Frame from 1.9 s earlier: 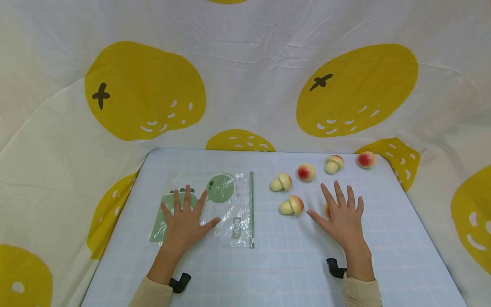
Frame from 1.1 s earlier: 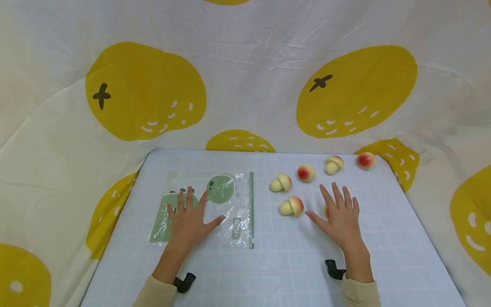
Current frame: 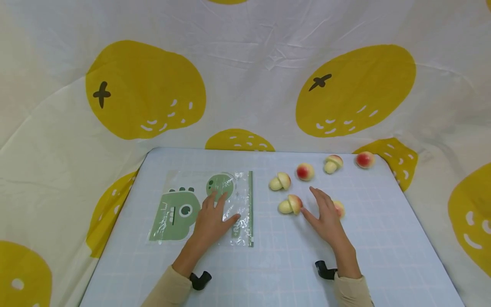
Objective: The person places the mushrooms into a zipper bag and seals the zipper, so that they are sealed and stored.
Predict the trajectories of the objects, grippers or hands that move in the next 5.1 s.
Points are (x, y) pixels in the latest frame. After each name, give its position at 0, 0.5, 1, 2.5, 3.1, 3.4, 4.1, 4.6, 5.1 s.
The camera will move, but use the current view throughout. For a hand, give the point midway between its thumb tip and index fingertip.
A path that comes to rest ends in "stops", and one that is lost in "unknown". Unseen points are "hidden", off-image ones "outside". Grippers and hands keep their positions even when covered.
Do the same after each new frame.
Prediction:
left hand: (231, 205) (242, 208) (249, 213) (247, 215) (246, 215) (246, 215) (248, 218) (237, 221) (225, 218)
right hand: (307, 201) (303, 202) (300, 202) (275, 203) (256, 208) (253, 211) (253, 214) stops

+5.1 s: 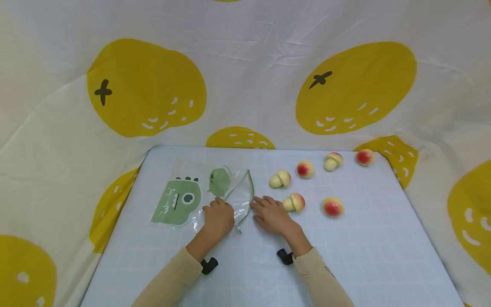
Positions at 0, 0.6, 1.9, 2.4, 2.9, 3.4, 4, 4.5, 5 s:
red-capped toy mushroom: (333, 207) (333, 207) (333, 207) (333, 207) (333, 207) (333, 206) (332, 207) (331, 206) (322, 198)
right hand: (251, 212) (250, 207) (304, 198) (331, 198) (342, 200) (340, 202) (338, 204) (337, 204) (326, 197)

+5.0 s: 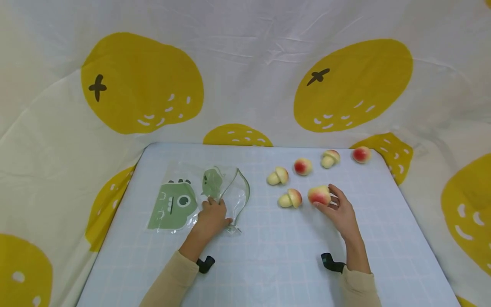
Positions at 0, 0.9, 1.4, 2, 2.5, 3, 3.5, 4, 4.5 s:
red-capped toy mushroom: (320, 195) (274, 192) (263, 191) (241, 195) (239, 193) (236, 188) (233, 184) (231, 186) (221, 181)
right hand: (324, 194) (276, 191) (263, 191) (242, 195) (238, 192) (234, 188) (234, 185) (238, 188) (229, 189)

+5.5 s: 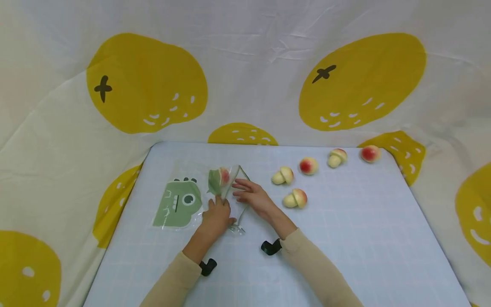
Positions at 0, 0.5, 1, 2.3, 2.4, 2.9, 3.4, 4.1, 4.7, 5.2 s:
right hand: (236, 189) (249, 189) (268, 184) (317, 192) (317, 193) (311, 195) (303, 198) (300, 198) stops

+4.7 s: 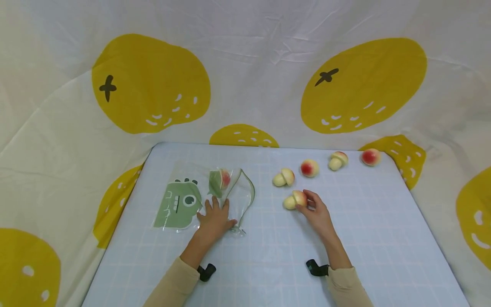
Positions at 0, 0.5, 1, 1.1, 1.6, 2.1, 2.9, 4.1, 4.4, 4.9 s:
red-capped toy mushroom: (295, 200) (294, 201) (293, 200) (293, 200) (293, 200) (287, 199) (272, 191) (241, 192) (238, 190) (238, 195)
right hand: (301, 199) (300, 200) (299, 199) (298, 199) (299, 200) (293, 198) (276, 192) (242, 191) (239, 188) (242, 191)

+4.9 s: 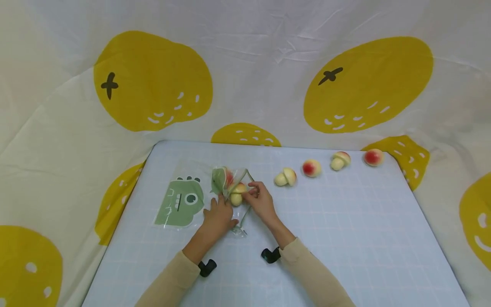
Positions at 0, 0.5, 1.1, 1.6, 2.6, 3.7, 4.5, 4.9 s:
red-capped toy mushroom: (239, 194) (234, 189) (228, 183) (217, 182) stops
right hand: (244, 190) (240, 194) (235, 187) (228, 185) (266, 190) (308, 180) (321, 168) (322, 166)

